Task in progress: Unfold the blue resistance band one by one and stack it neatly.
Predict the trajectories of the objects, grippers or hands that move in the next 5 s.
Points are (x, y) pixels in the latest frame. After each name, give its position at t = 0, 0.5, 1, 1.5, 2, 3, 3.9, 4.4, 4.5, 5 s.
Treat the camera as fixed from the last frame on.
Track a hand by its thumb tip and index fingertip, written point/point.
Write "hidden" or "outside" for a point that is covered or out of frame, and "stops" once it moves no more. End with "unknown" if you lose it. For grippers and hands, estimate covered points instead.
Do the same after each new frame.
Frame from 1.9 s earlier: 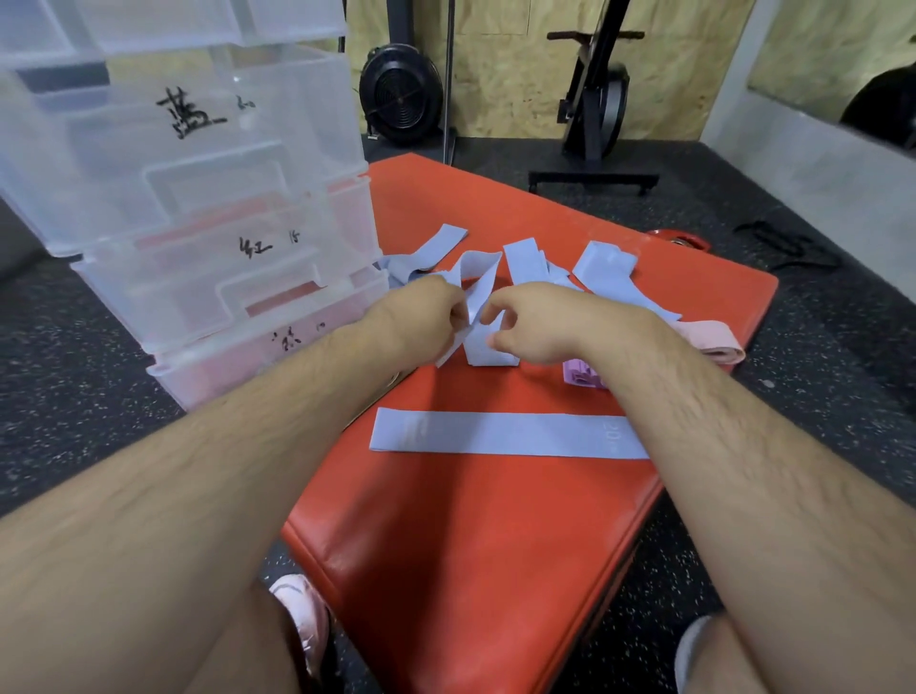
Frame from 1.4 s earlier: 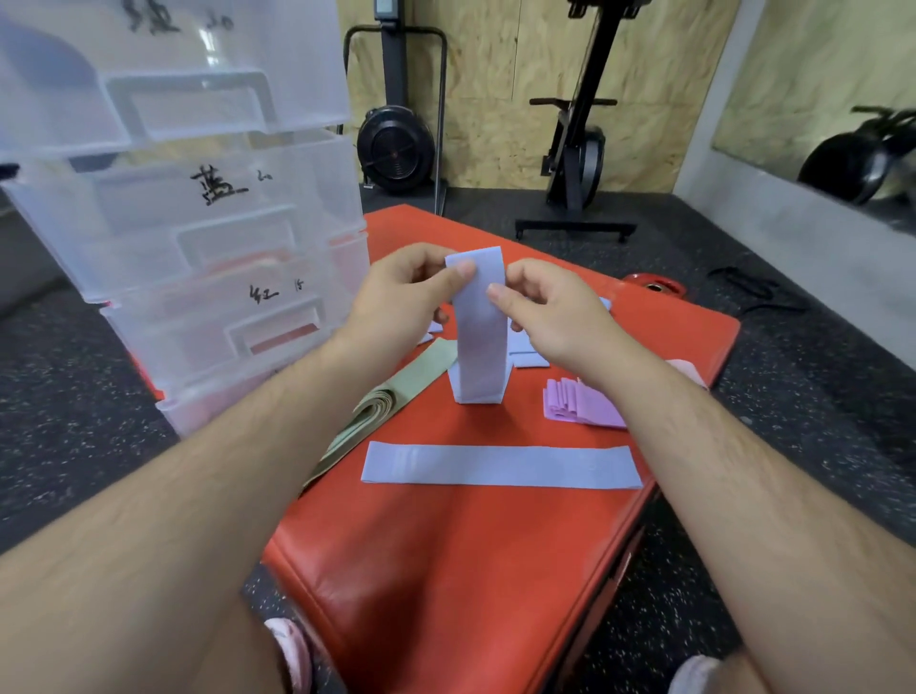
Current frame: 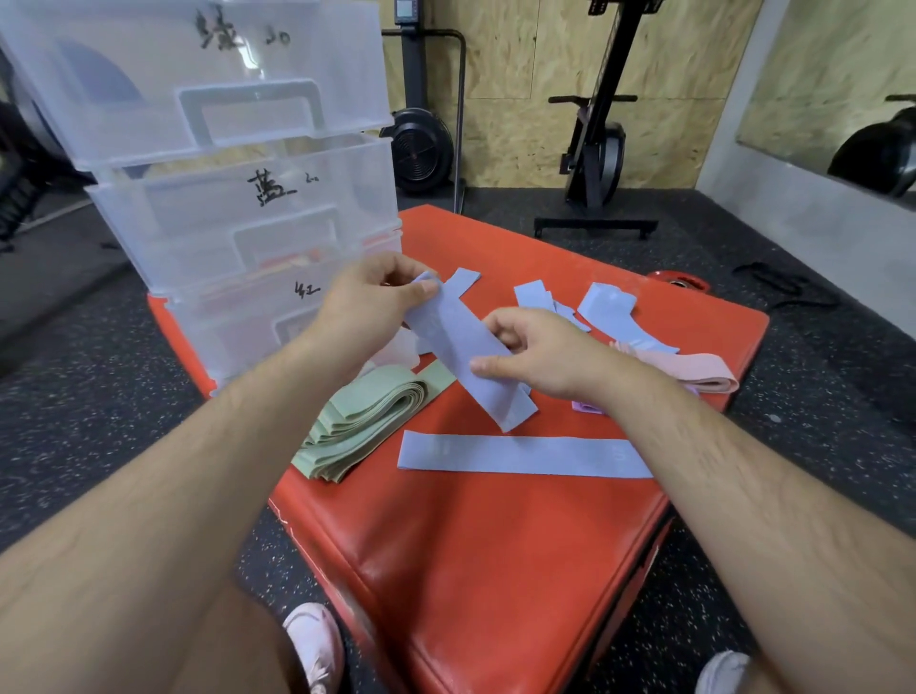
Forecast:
blue resistance band: (472, 355) (499, 363) (534, 437) (531, 453) (537, 453) (529, 453) stops
blue resistance band: (512, 382) (512, 382) (512, 382) (512, 382) (512, 382) (522, 348) (511, 359) (532, 376) (535, 377) (528, 386)
left hand: (433, 283)/(435, 285) (392, 302)/(389, 307) (417, 398)/(423, 387) (435, 448)/(439, 439) (469, 464)/(475, 444) (506, 350)/(504, 356) (491, 305)/(494, 296) (488, 343)/(505, 309) (506, 325)/(506, 313) (500, 302)/(497, 315)
right hand: (475, 366)/(476, 354) (596, 407)/(600, 395) (661, 443)/(659, 417) (636, 462)/(628, 453) (624, 474)/(609, 443) (540, 387)/(521, 374) (550, 356)/(512, 319) (532, 346)/(510, 316) (517, 328)/(511, 322) (503, 347)/(513, 348)

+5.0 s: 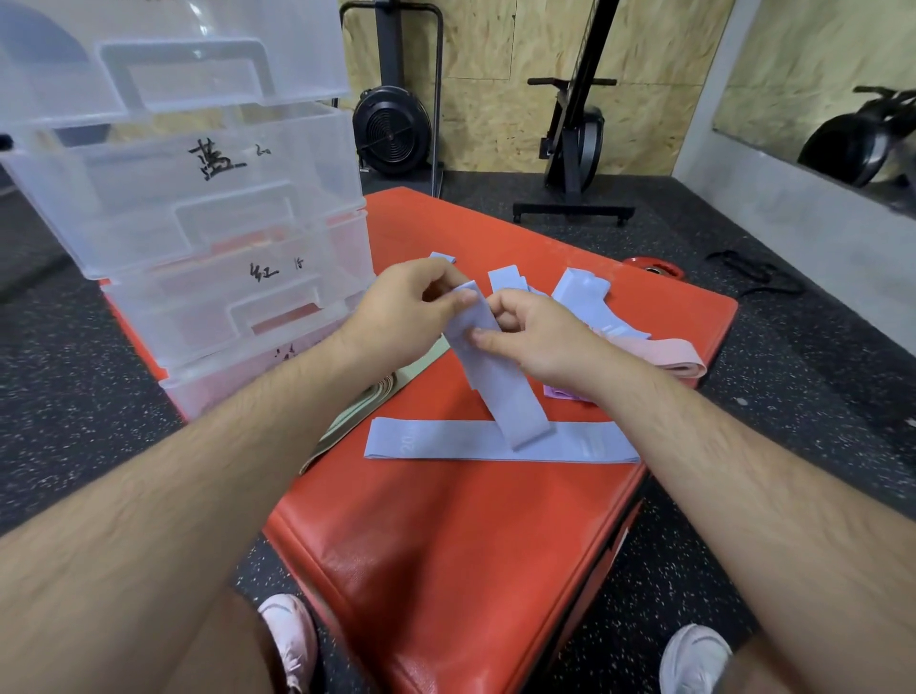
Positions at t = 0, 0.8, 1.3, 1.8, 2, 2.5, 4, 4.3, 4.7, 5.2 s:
blue resistance band: (498, 372) (503, 372) (506, 432) (504, 438) stops
blue resistance band: (442, 259) (442, 259) (442, 259) (442, 259) (442, 259) (442, 259) (415, 239) (457, 288) (449, 288) (457, 207)
blue resistance band: (411, 312) (411, 312) (411, 312) (411, 312) (411, 312) (411, 312) (440, 301) (459, 352) (442, 358) (480, 401)
left hand: (469, 286)/(467, 299) (397, 336)/(385, 340) (384, 412)/(393, 409) (422, 462)/(426, 436) (424, 457)/(427, 437) (490, 387)/(488, 358) (446, 312)/(433, 302) (462, 329)/(454, 315) (448, 313)/(444, 315) (442, 248)/(456, 246)
right hand: (472, 333)/(483, 334) (584, 395)/(583, 370) (609, 423)/(610, 411) (606, 468)/(594, 433) (606, 466)/(594, 434) (519, 372)/(515, 358) (467, 279)/(453, 273) (473, 327)/(463, 319) (463, 332)/(464, 288) (481, 256)/(481, 221)

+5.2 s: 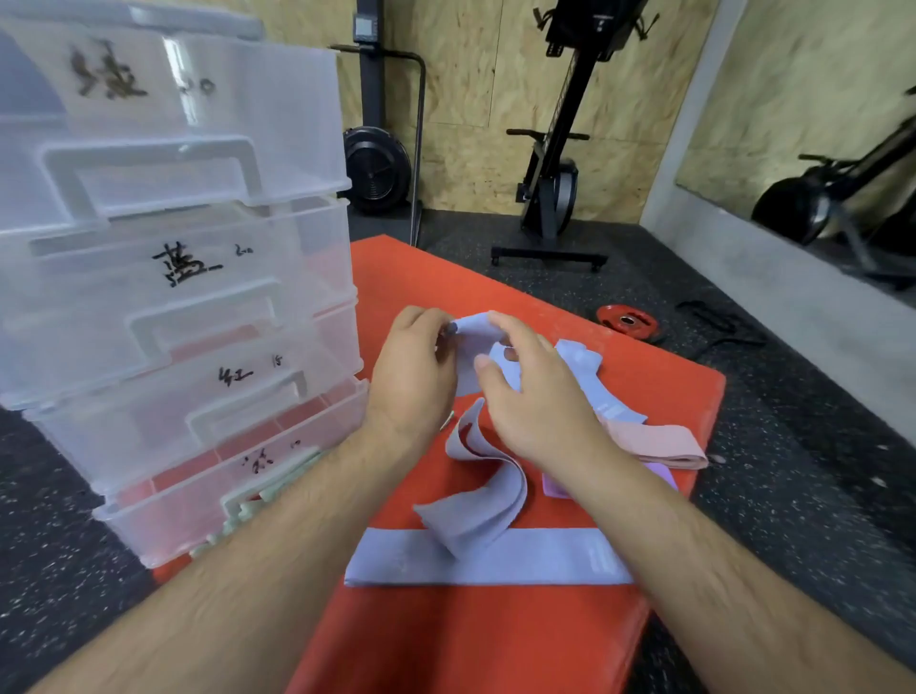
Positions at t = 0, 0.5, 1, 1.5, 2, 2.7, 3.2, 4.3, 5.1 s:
blue resistance band: (475, 348) (563, 438) (546, 484) (538, 491) (542, 487) (528, 475) (500, 467) (487, 535) (504, 535)
blue resistance band: (484, 494) (484, 494) (484, 494) (477, 517) (478, 473) (458, 548) stops
left hand: (438, 342)/(454, 342) (512, 412)/(532, 403) (505, 495)/(495, 468) (452, 534)/(443, 518) (450, 426)/(442, 432) (498, 406)/(487, 435) (492, 427)/(493, 404) (480, 457)/(462, 470) (368, 460)/(353, 474)
right hand: (483, 358)/(482, 317) (582, 379)/(553, 412) (540, 448)/(556, 448) (534, 459)/(546, 460) (534, 454)/(542, 450) (535, 470)/(515, 448) (534, 457)/(537, 465) (466, 476)/(465, 468) (620, 577)/(612, 544)

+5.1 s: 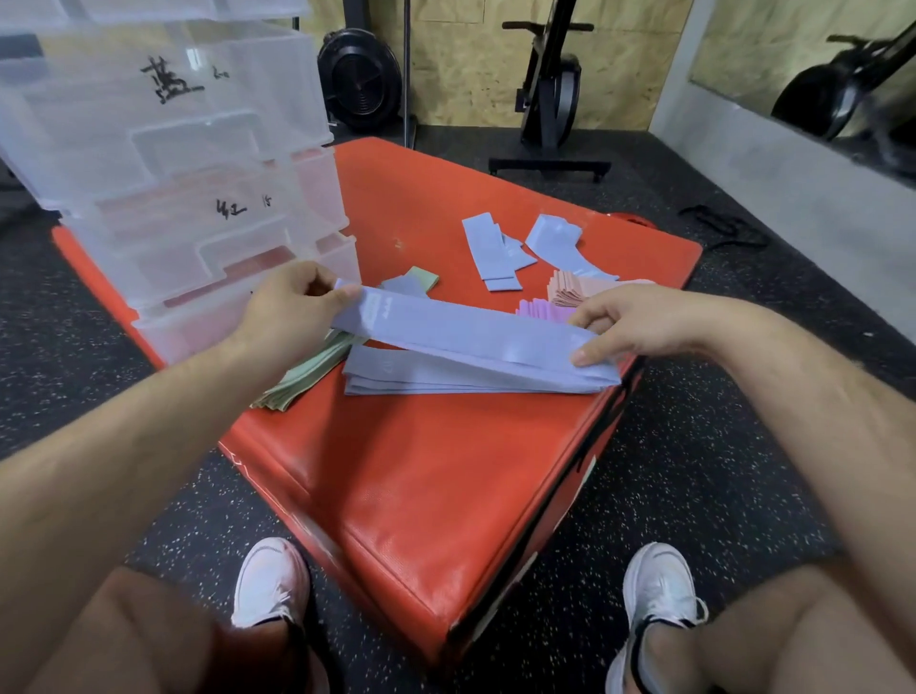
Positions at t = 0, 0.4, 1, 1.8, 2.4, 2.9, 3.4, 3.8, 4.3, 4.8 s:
blue resistance band: (469, 332) (475, 365) (479, 369) (484, 371) (475, 372) stops
blue resistance band: (405, 286) (405, 286) (405, 286) (405, 286) (415, 285) (481, 287) (486, 294) (487, 257) (452, 252) (438, 323)
left hand: (354, 283)/(343, 296) (363, 343)/(362, 331) (395, 387)/(397, 359) (408, 382)/(407, 360) (449, 322)/(435, 324) (451, 247)/(457, 225) (473, 302)/(465, 262) (479, 290)/(455, 305) (408, 251)/(412, 244) (414, 268)/(428, 267)
right hand: (569, 366)/(566, 348) (577, 355)/(569, 341) (583, 396)/(557, 361) (580, 390)/(555, 353) (485, 341)/(477, 326) (475, 275)/(486, 285) (485, 241)/(514, 269) (500, 235)/(509, 251) (488, 272)/(494, 300) (437, 294)/(433, 281)

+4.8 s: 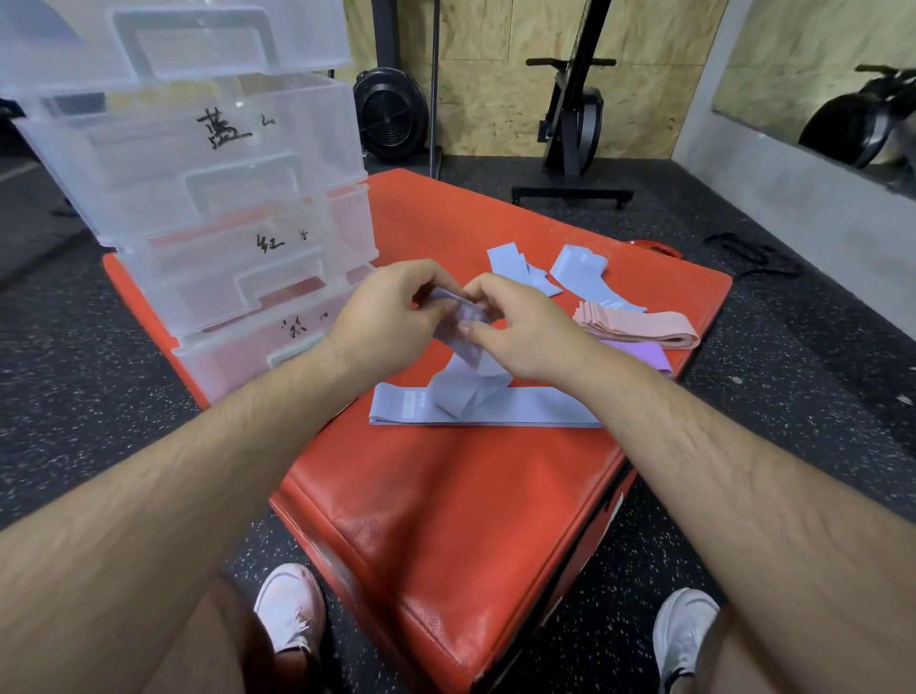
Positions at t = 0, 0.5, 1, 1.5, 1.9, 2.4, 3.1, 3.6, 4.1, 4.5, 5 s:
blue resistance band: (468, 358) (469, 295) (499, 399) (509, 403) (510, 401) (501, 404) stops
blue resistance band: (508, 263) (508, 263) (508, 263) (508, 263) (508, 263) (508, 263) (502, 253) (500, 292) (454, 301) (437, 263) (495, 318)
left hand: (444, 302)/(458, 302) (368, 264)/(377, 259) (394, 371)/(398, 366) (449, 432)/(453, 396) (466, 412)/(471, 380) (507, 341)/(503, 311) (491, 318)/(485, 291) (480, 280)/(476, 281) (442, 267)/(441, 273) (368, 217)/(368, 224) (373, 288)/(368, 296)
right hand: (466, 328)/(462, 314) (565, 330)/(577, 327) (611, 394)/(604, 376) (579, 425)/(560, 389) (558, 399)/(552, 373) (511, 325)/(520, 328) (521, 291)/(508, 291) (507, 275)/(501, 248) (454, 295)/(455, 287) (493, 302)/(497, 298) (610, 326)/(600, 297)

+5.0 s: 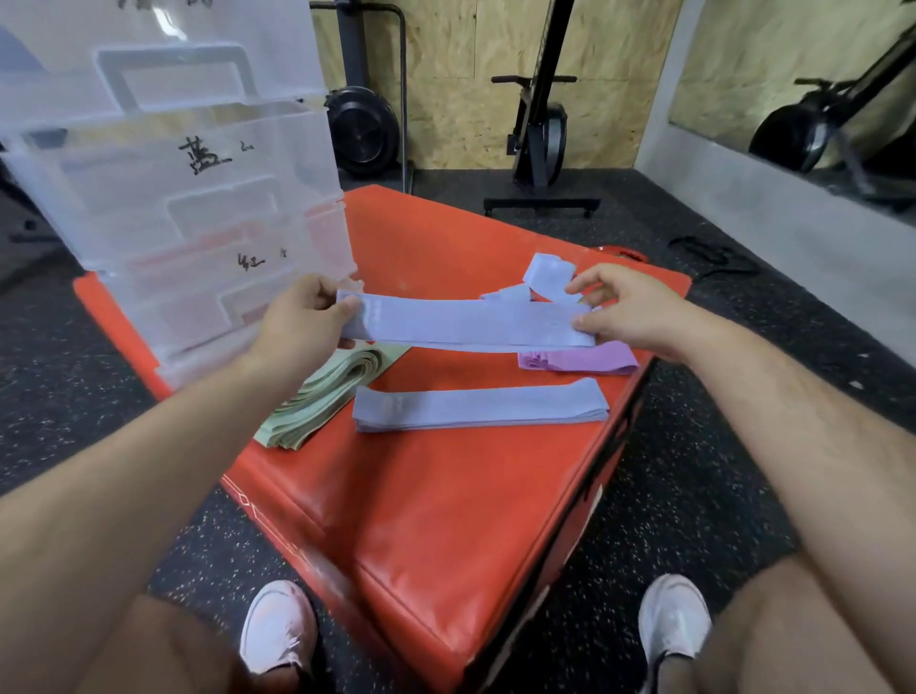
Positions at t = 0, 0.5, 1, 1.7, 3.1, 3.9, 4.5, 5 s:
blue resistance band: (469, 322) (481, 397) (484, 400) (485, 404) (485, 404) (485, 404) hidden hidden
blue resistance band: (508, 295) (508, 295) (508, 295) (508, 295) (440, 298) (438, 278) (484, 395) (478, 407)
left hand: (352, 298)/(348, 306) (377, 385)/(379, 370) (442, 428)/(441, 393) (488, 376)/(487, 352) (422, 269)/(415, 270) (348, 230)/(341, 237) (369, 370)/(378, 342) (389, 393)/(393, 384)
right hand: (578, 325)/(567, 298) (580, 383)/(564, 378) (536, 405)/(521, 387) (496, 358)/(493, 347) (448, 290)/(452, 284) (506, 306)/(499, 297) (576, 375)/(569, 353) (560, 382)/(552, 374)

